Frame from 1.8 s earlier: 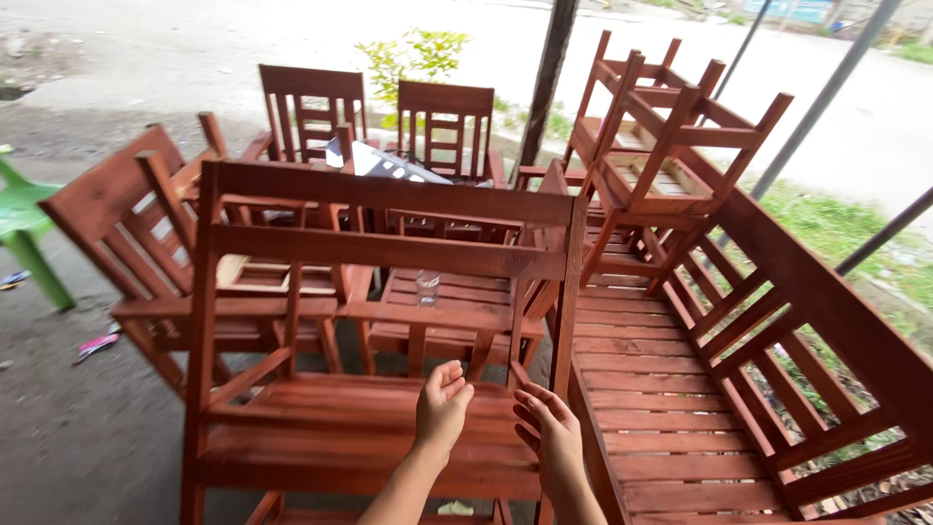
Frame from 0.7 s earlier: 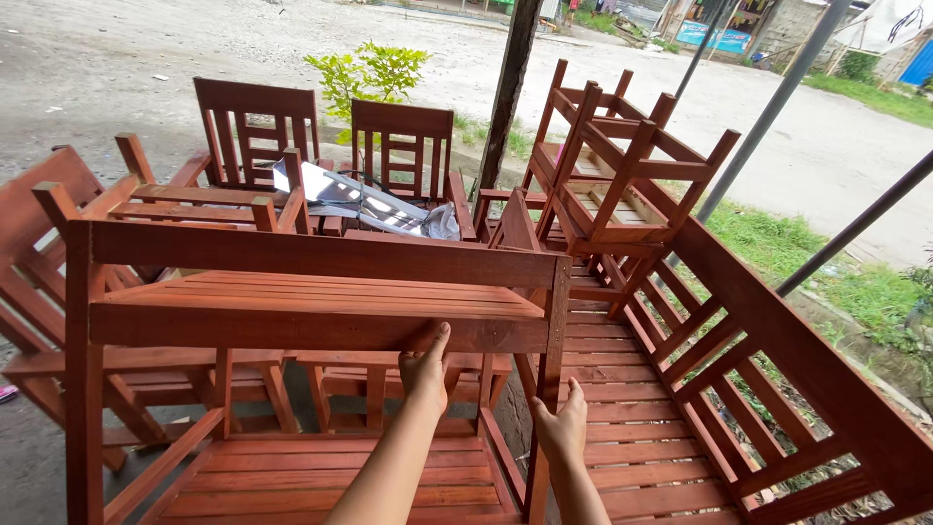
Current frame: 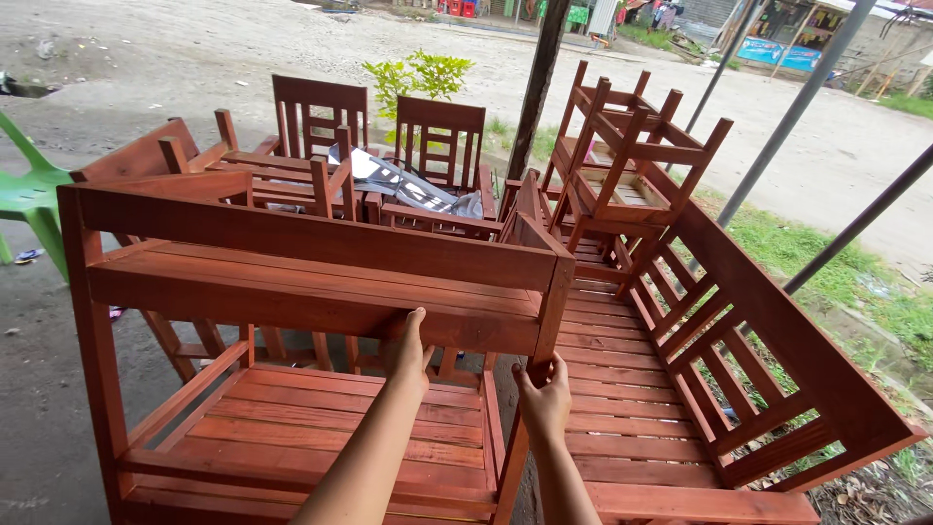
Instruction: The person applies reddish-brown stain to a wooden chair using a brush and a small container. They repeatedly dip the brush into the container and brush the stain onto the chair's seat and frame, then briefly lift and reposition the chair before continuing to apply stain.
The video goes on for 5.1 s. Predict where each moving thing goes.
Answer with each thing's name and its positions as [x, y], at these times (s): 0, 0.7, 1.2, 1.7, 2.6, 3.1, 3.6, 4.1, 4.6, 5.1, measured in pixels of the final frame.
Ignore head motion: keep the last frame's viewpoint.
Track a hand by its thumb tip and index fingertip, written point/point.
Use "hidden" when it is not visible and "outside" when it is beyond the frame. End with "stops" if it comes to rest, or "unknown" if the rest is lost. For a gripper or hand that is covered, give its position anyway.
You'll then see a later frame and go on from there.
three-tier wooden shelf rack: [313, 401] [288, 501] outside outside outside outside outside outside outside outside
left hand: [421, 307]/[404, 314] [392, 444]/[362, 450] outside outside outside outside outside outside outside outside
right hand: [520, 366]/[546, 352] [529, 495]/[554, 493] outside outside [574, 501]/[554, 482] [485, 478]/[486, 477] outside outside outside outside

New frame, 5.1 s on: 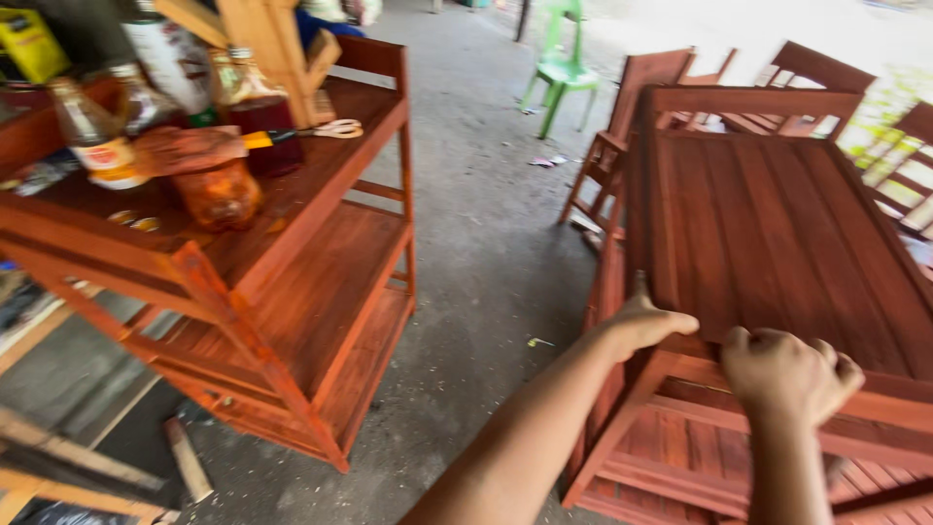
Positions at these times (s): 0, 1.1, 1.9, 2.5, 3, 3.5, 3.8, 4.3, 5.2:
three-tier wooden shelf rack: [751, 314] outside [767, 225] [698, 214] [698, 214] [697, 284] [694, 295] stops
left hand: [697, 322]/[631, 271] [746, 351]/[726, 310] [627, 194]/[641, 194] [603, 210]/[584, 184] [592, 382]/[605, 361] [566, 419]/[591, 393] [560, 407]/[574, 400] [570, 397]/[577, 394] [594, 345]/[611, 345]
right hand: [742, 334]/[750, 350] [771, 379]/[823, 388] [621, 218]/[659, 240] [658, 270]/[664, 261] [644, 433]/[653, 423] [591, 447]/[606, 423] [588, 449]/[605, 435] [612, 438]/[616, 437] [637, 413]/[652, 400]

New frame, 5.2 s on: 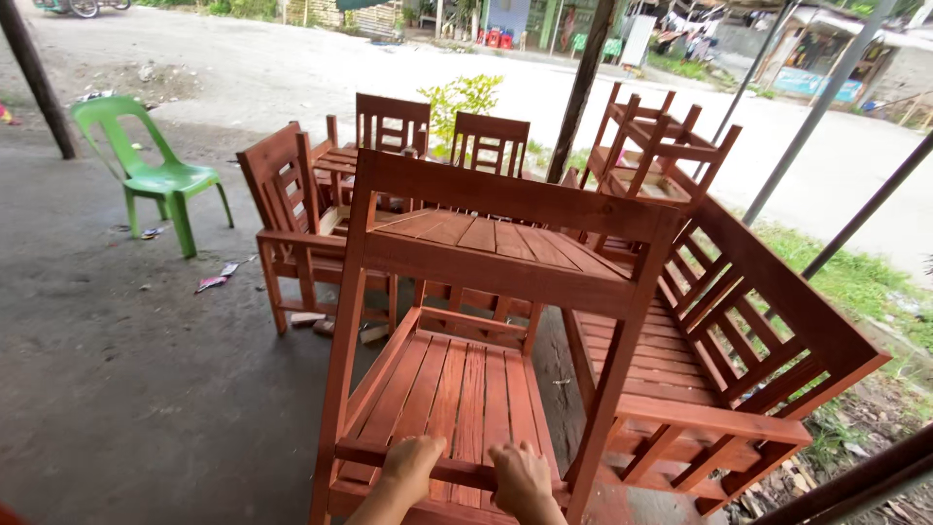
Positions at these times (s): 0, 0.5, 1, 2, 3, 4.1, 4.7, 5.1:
three-tier wooden shelf rack: [474, 372] [489, 305] [486, 282] [474, 320] stops
yellow-and-black paintbrush with stained rag: outside outside outside outside outside outside outside [206, 507]
left hand: [422, 467]/[435, 453] [448, 349]/[456, 340] [448, 332]/[460, 313] [418, 351]/[405, 336] [154, 523]/[160, 501] outside outside outside
right hand: [497, 492]/[497, 468] [509, 369]/[511, 352] [510, 339]/[512, 326] [428, 320]/[398, 323] [95, 499]/[68, 479] outside outside [219, 488]/[250, 470]

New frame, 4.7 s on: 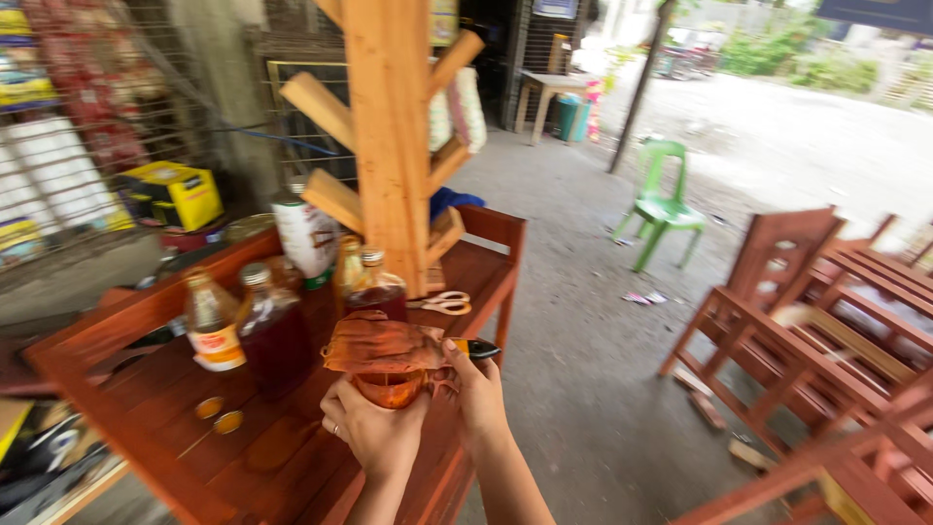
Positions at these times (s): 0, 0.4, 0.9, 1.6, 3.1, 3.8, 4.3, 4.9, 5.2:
orange-stained plastic cup: [388, 382] [579, 485] outside outside outside outside outside outside outside
yellow-and-black paintbrush with stained rag: [430, 349] [647, 488] outside hidden hidden hidden hidden outside hidden
left hand: [426, 391]/[357, 369] [617, 520]/[572, 448] outside outside outside outside outside outside outside
right hand: [448, 344]/[444, 344] [643, 479]/[663, 490] outside unknown

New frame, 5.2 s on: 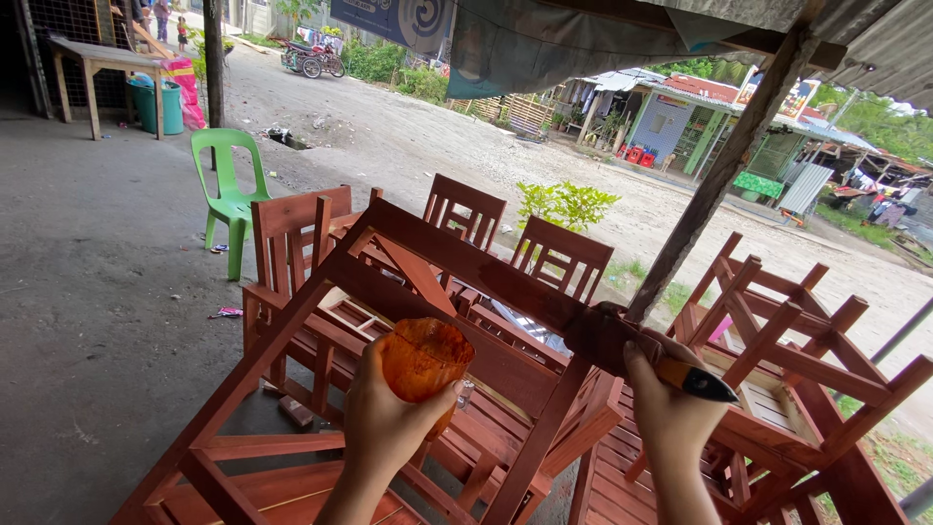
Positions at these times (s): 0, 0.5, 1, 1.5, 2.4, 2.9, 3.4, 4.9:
orange-stained plastic cup: [424, 365] [427, 352] [440, 349] [445, 355] [455, 376] [443, 386] [426, 389] [361, 316]
yellow-and-black paintbrush with stained rag: [644, 354] [619, 310] [570, 277] [577, 285] [669, 344] [617, 411] [572, 514] [547, 292]
left hand: [453, 384]/[400, 339] [455, 371]/[396, 325] [469, 368]/[408, 320] [475, 374]/[415, 326] [489, 395]/[428, 350] [475, 407]/[416, 365] [459, 404]/[400, 363] [389, 333]/[335, 297]
right hand: [624, 342]/[637, 331] [606, 304]/[621, 302] [567, 278]/[576, 276] [571, 289]/[585, 283] [655, 347]/[670, 324] [610, 406]/[611, 388] [563, 500]/[557, 476] [530, 295]/[544, 283]

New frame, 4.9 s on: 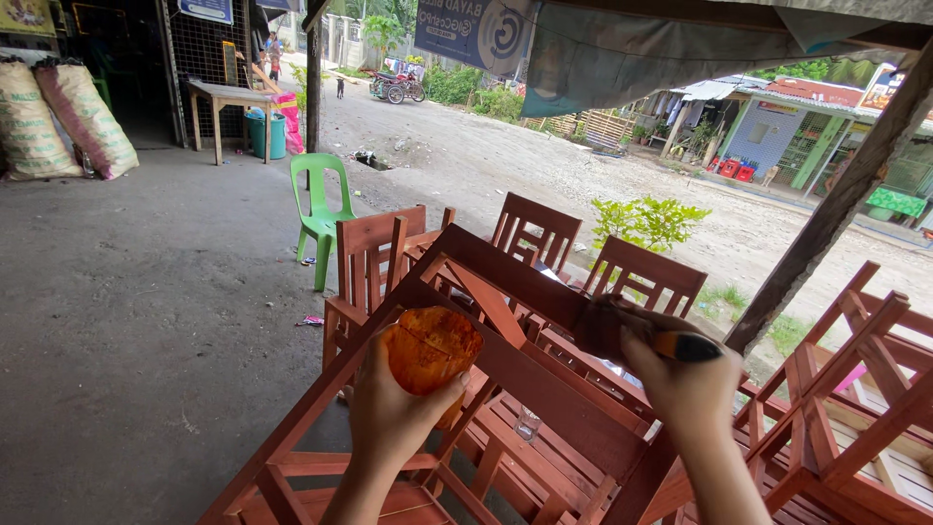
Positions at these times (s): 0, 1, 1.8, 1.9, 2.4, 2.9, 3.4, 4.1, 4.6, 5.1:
orange-stained plastic cup: [432, 353] [431, 328] [386, 319] [387, 323] [378, 331] [413, 329] [473, 348] [563, 399] [576, 439] [567, 438]
yellow-and-black paintbrush with stained rag: [641, 335] [621, 299] [500, 222] [484, 225] [475, 239] [490, 235] [623, 322] [775, 418] [672, 466] [637, 465]
left hand: [460, 374]/[406, 331] [461, 346]/[400, 303] [418, 337]/[361, 299] [417, 341]/[362, 305] [412, 349]/[354, 311] [444, 349]/[386, 305] [506, 370]/[451, 318] [591, 454]/[545, 356] [603, 507]/[571, 388] [589, 496]/[553, 389]
right hand: [620, 338]/[636, 324] [598, 297]/[610, 283] [480, 233]/[492, 226] [468, 233]/[476, 222] [462, 245]/[472, 231] [477, 246]/[497, 246] [610, 334]/[628, 326] [743, 429]/[744, 385] [673, 502]/[636, 442] [645, 502]/[604, 446]

